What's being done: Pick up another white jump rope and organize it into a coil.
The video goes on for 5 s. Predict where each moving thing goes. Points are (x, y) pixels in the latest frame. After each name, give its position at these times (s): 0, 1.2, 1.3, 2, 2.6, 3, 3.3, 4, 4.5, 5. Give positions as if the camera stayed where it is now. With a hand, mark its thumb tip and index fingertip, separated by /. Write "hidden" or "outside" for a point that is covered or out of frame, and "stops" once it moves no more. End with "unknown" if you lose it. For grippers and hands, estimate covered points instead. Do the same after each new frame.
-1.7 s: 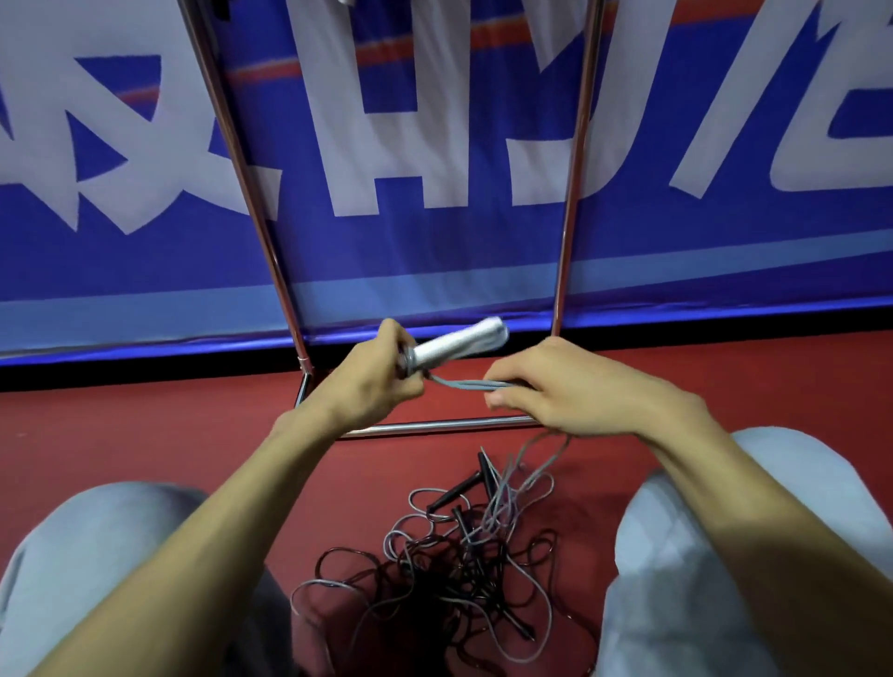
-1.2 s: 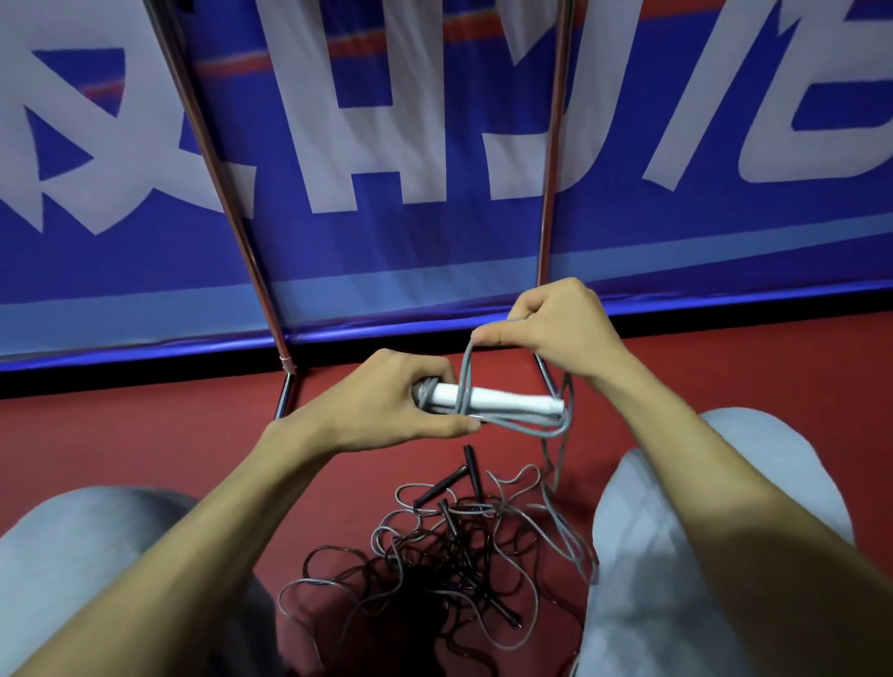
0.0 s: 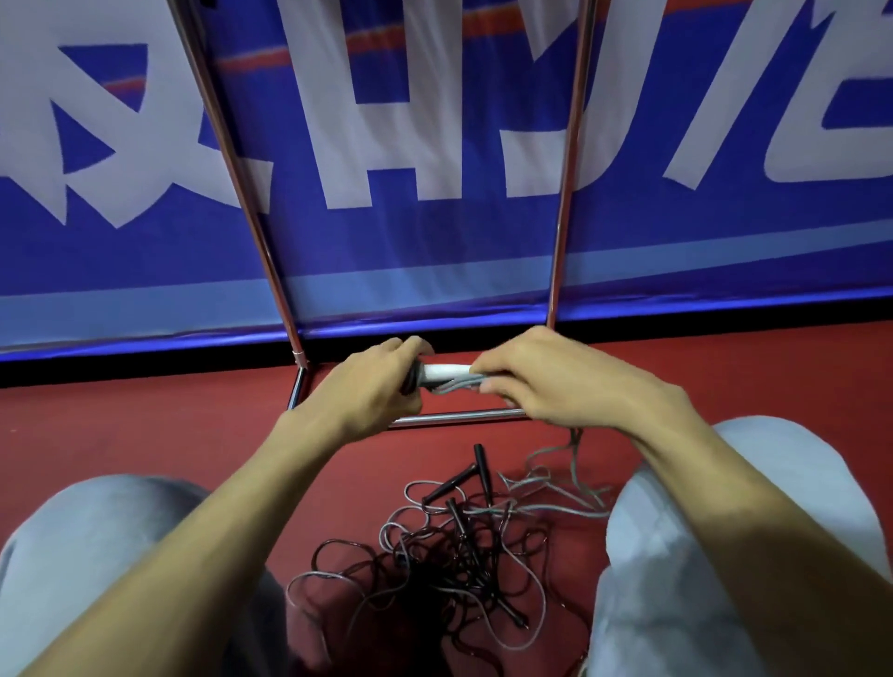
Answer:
white-handled jump rope with grey cord: (441, 377) (425, 297) (423, 310) (472, 405) (435, 305) (416, 308) (432, 364) (454, 329) (409, 307) (434, 379)
left hand: (416, 394)/(425, 360) (421, 318)/(407, 316) (419, 330)/(403, 322) (482, 429)/(447, 404) (421, 309)/(442, 296) (418, 324)/(404, 317) (431, 380)/(425, 351) (451, 330)/(446, 347) (417, 295)/(407, 308) (425, 392)/(423, 357)
right hand: (476, 385)/(483, 400) (480, 399)/(493, 403) (487, 405)/(489, 407) (471, 341)/(506, 343) (468, 337)/(470, 365) (482, 416)/(480, 417) (464, 379)/(470, 387) (490, 314)/(485, 344) (458, 391)/(449, 391) (496, 406)/(472, 424)

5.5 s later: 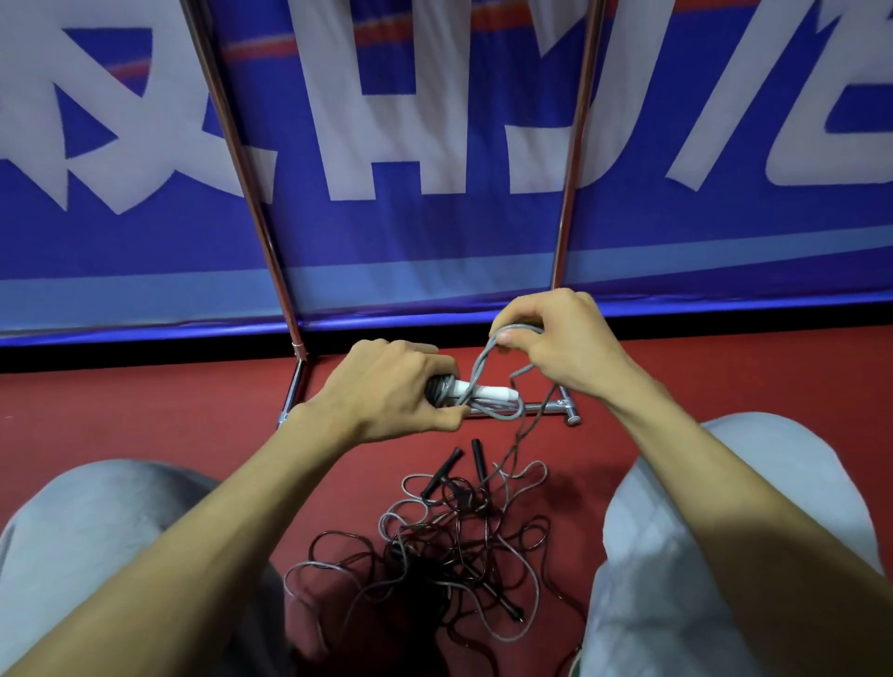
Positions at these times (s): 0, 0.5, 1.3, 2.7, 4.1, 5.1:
white-handled jump rope with grey cord: (463, 395) (437, 330) (393, 311) (412, 314) (413, 316) (357, 298)
left hand: (472, 408)/(443, 381) (426, 324)/(456, 311) (405, 323)/(384, 309) (428, 286)/(421, 298) (412, 277)/(435, 284) (358, 255)/(372, 277)
right hand: (495, 333)/(489, 340) (489, 352)/(478, 355) (467, 384)/(482, 400) (470, 427)/(493, 443) (460, 326)/(478, 376) (471, 381)/(478, 388)

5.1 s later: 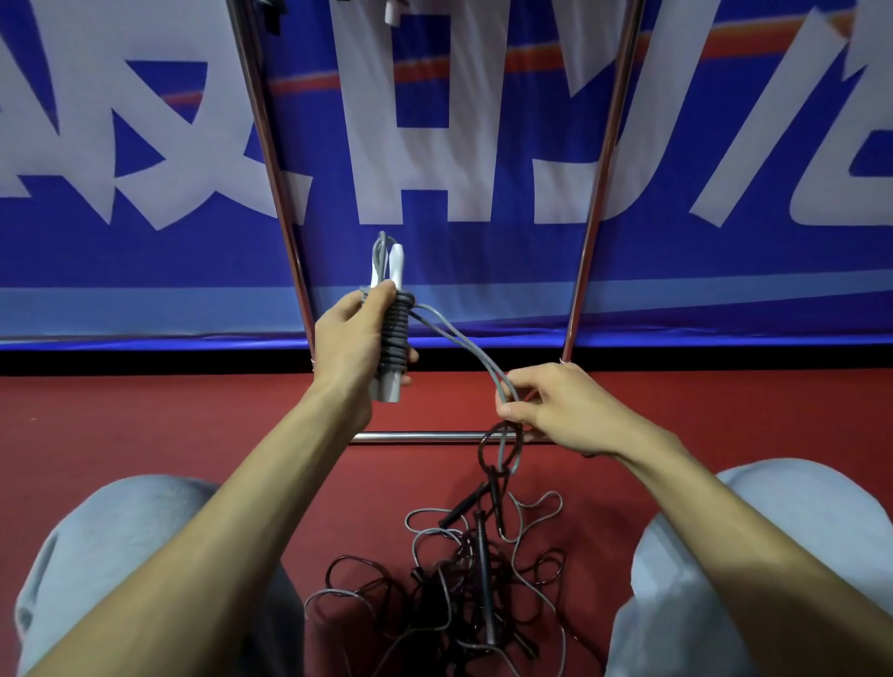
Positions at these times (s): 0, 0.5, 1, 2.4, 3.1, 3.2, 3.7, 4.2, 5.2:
white-handled jump rope with grey cord: (392, 324) (416, 330) (423, 335) (470, 414) (478, 385) (477, 383) (457, 365) (477, 417) (470, 405)
left hand: (397, 283)/(407, 304) (424, 294)/(432, 307) (435, 304)/(439, 311) (476, 429)/(466, 404) (509, 372)/(525, 334) (503, 357)/(517, 348) (476, 367)/(453, 371) (503, 370)/(489, 407) (491, 357)/(486, 390)
right hand: (499, 410)/(506, 418) (523, 397)/(531, 407) (545, 361)/(529, 360) (483, 401)/(476, 401) (523, 338)/(548, 375) (517, 349)/(519, 377) (513, 386)/(498, 392) (524, 332)/(534, 306) (493, 368)/(512, 366)

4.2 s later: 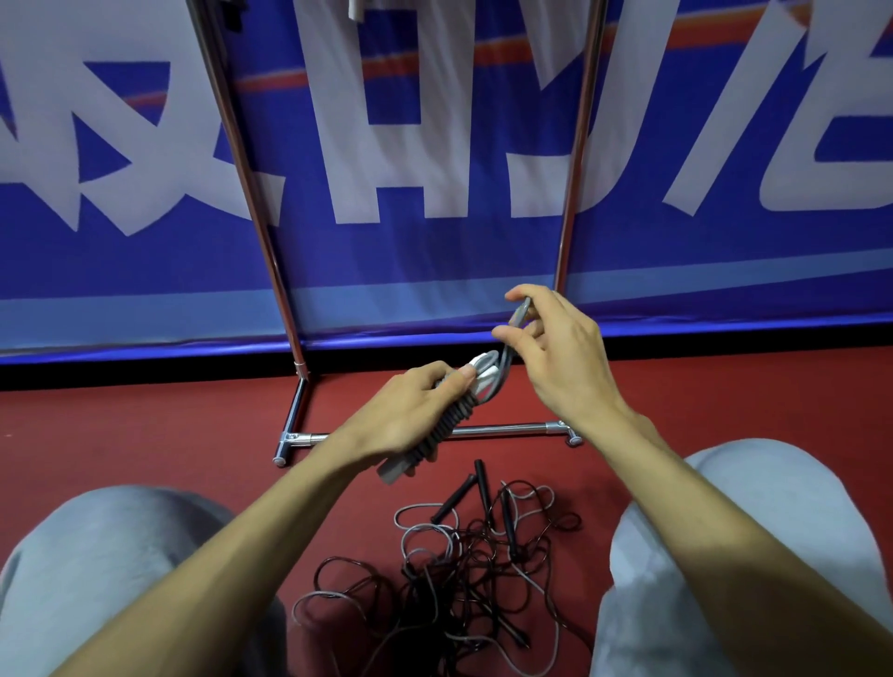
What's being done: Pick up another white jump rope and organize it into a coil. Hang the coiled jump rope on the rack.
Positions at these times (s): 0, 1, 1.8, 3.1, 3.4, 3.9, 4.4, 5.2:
white-handled jump rope with grey cord: (452, 412) (449, 401) (447, 396) (446, 400) (479, 317) (482, 200) (420, 16) (411, 9)
left hand: (476, 365)/(464, 402) (464, 352)/(460, 385) (465, 349)/(458, 382) (476, 384)/(488, 380) (468, 184)/(489, 181) outside outside outside
right hand: (496, 326)/(505, 299) (467, 362)/(486, 360) (483, 353)/(479, 344) (489, 249)/(492, 256) (501, 79)/(502, 96) outside outside outside

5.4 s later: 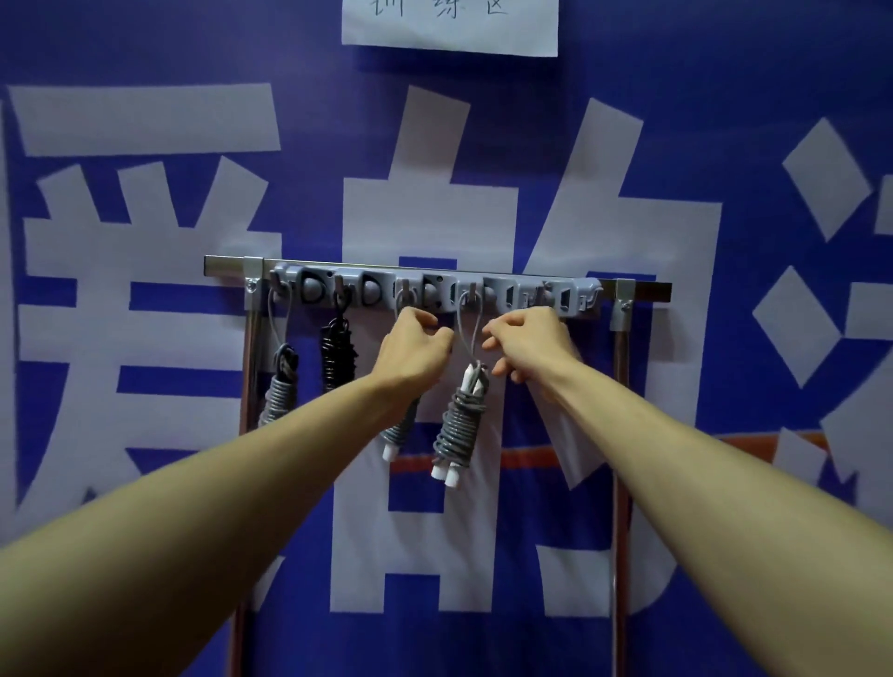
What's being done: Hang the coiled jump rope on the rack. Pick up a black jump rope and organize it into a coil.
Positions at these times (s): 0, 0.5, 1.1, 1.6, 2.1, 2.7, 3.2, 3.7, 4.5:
left hand: (444, 333)/(441, 327) outside outside outside outside outside outside outside outside
right hand: (495, 325)/(483, 337) (540, 649)/(525, 670) outside outside outside outside outside outside outside

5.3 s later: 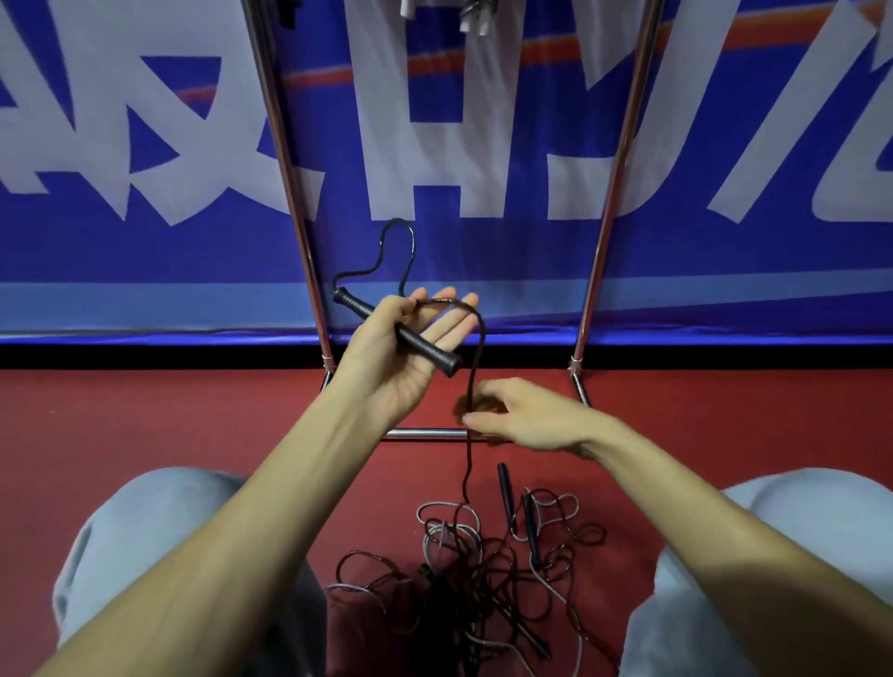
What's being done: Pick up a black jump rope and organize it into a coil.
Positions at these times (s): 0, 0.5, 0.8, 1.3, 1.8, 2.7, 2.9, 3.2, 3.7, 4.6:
black jump rope: (402, 332) (410, 339) (488, 368) (466, 372) (391, 340) (492, 371) (489, 369) (448, 362) (374, 325) (495, 396)
left hand: (424, 303)/(430, 293) (438, 311)/(456, 308) (489, 399)/(517, 397) (504, 352)/(521, 357) (411, 293)/(424, 289) (498, 385)/(498, 406) (498, 388)/(494, 404) (495, 343)/(503, 361) (386, 267)/(402, 274) (540, 396)/(560, 396)
right hand: (462, 419)/(456, 416) (501, 360)/(486, 361) (565, 277)/(565, 285) (563, 290)/(555, 298) (481, 379)/(474, 382) (628, 264)/(627, 276) (638, 272)/(640, 284) (606, 290)/(603, 294) (479, 407)/(452, 393) (605, 265)/(620, 254)

